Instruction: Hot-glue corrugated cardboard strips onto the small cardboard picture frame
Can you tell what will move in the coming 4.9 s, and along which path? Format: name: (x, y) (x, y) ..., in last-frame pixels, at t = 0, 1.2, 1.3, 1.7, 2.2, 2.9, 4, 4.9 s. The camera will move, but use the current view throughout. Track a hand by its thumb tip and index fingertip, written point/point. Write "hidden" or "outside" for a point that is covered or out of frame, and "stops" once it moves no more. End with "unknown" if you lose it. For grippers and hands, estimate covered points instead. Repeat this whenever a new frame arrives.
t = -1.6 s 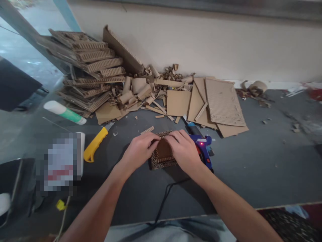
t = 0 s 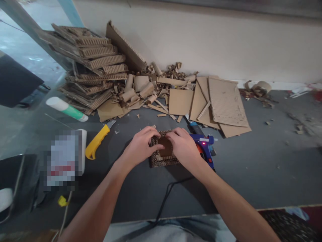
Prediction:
blue hot glue gun: (204, 144) (204, 144) (204, 144) (204, 144) (204, 144) (204, 144) (202, 142) (197, 119)
left hand: (163, 145)/(160, 138) (160, 138)/(159, 140) (160, 138)/(159, 140) (161, 140)/(158, 140) (163, 138)/(158, 139) (163, 137)/(158, 140) (163, 137)/(162, 140) (167, 140)/(165, 142)
right hand: (170, 138)/(165, 138) (169, 147)/(164, 146) (170, 146)/(166, 143) (169, 144)/(168, 145) (167, 142)/(168, 147) (168, 142)/(167, 145) (201, 153)/(209, 153) (198, 126)/(196, 134)

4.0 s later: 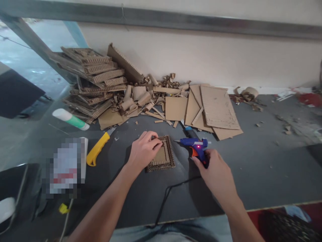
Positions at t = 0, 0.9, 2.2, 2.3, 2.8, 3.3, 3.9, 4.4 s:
blue hot glue gun: (198, 146) (190, 124) (196, 125) (195, 125) (193, 127) (184, 134) (188, 136) (188, 136)
corrugated cardboard strip: hidden hidden hidden (147, 122) (160, 135) (174, 151) (176, 158) (169, 150)
left hand: (160, 142)/(160, 144) (164, 144)/(163, 147) (140, 118)/(143, 119) (138, 120)/(141, 122) (153, 131)/(156, 131) (162, 143)/(168, 147) (165, 140)/(171, 149) (166, 143)/(169, 143)
right hand: (197, 156)/(205, 156) (191, 131)/(191, 138) (197, 131)/(194, 138) (196, 130)/(193, 137) (195, 133)/(191, 138) (184, 139)/(186, 139) (190, 140)/(192, 141) (176, 158)/(175, 160)

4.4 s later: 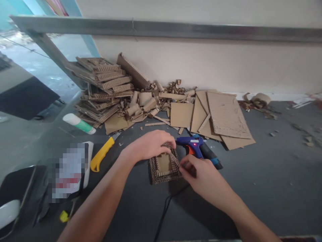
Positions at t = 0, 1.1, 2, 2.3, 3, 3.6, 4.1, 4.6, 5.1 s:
corrugated cardboard strip: (174, 159) (169, 153) (166, 154) (167, 155) (167, 153) (168, 153) (168, 156) (169, 158) (168, 159)
left hand: (171, 151)/(174, 151) (159, 152)/(161, 146) (153, 143)/(154, 145) (164, 146)/(161, 146) (160, 152)/(157, 149) (163, 153)/(157, 148) (162, 155)/(157, 147) (162, 154)/(158, 148) (162, 155)/(160, 148)
right hand: (181, 168)/(180, 170) (178, 159)/(174, 160) (177, 161)/(173, 162) (177, 161)/(174, 162) (178, 157)/(173, 159) (175, 158)/(171, 160) (176, 159)/(173, 161) (176, 166)/(175, 168) (170, 169)/(171, 169)

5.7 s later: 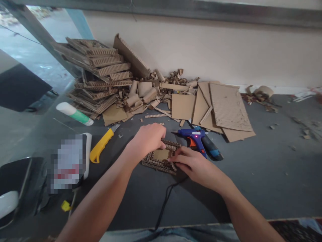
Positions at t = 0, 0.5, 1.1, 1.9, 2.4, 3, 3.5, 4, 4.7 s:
corrugated cardboard strip: (170, 156) (169, 156) (170, 155) (170, 155) (173, 157) (179, 148) (188, 146) (188, 147) (181, 144)
left hand: (163, 146)/(162, 139) (163, 146)/(162, 139) (163, 146)/(162, 140) (163, 146)/(162, 139) (175, 159)/(180, 162) (177, 146)/(176, 150) (186, 144)/(184, 147) (188, 145)/(184, 147) (177, 144)/(180, 144)
right hand: (177, 163)/(167, 163) (173, 163)/(168, 164) (171, 167)/(171, 168) (171, 165)/(168, 163) (179, 165)/(174, 171) (182, 151)/(181, 149) (190, 146)/(189, 149) (191, 141)/(189, 149) (184, 147)/(186, 144)

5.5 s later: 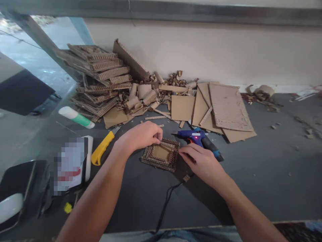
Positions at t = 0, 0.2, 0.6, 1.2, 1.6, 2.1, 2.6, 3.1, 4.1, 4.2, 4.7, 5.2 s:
small cardboard picture frame: (161, 153) (161, 153) (160, 154) (157, 151) (155, 150) stops
corrugated cardboard strip: (168, 147) (168, 147) (168, 146) (167, 147) (165, 145) (164, 145) (162, 143) hidden hidden hidden (159, 140) (158, 139)
left hand: (158, 141)/(158, 143) (158, 141)/(159, 144) (158, 141)/(158, 144) (159, 143)/(161, 144) (156, 141)/(159, 143) (157, 141)/(157, 142) (157, 142)/(157, 144) (157, 142)/(158, 143) (158, 143)/(158, 144) (158, 143)/(158, 144) (149, 138)/(149, 137) (149, 141)/(151, 141)
right hand: (183, 153)/(178, 154) (183, 153)/(178, 155) (180, 152)/(175, 154) (175, 151)/(171, 152) (168, 155)/(167, 151) (168, 156)/(165, 153) (165, 151)/(161, 154) (167, 153)/(157, 149) (167, 156)/(165, 157) (167, 156)/(166, 158) (166, 155)/(164, 157) (161, 142)/(161, 142)

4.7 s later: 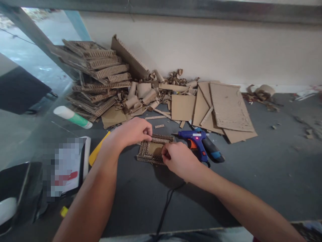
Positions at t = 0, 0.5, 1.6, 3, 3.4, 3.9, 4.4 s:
small cardboard picture frame: (154, 149) (154, 149) (154, 149) (156, 149) (156, 152) (164, 150) (173, 160)
corrugated cardboard strip: (159, 141) (158, 139) (156, 138) (161, 142) (161, 142) (166, 138) (171, 143)
left hand: (149, 139)/(149, 138) (149, 142)/(151, 142) (147, 138)/(149, 138) (159, 140)/(159, 132) (158, 143)/(153, 139) (159, 147)/(149, 137) (169, 155)/(168, 140)
right hand: (167, 156)/(165, 158) (161, 143)/(161, 142) (160, 142)/(160, 143) (168, 160)/(174, 159) (171, 166)/(174, 158) (187, 144)/(183, 140) (183, 152)/(178, 148)

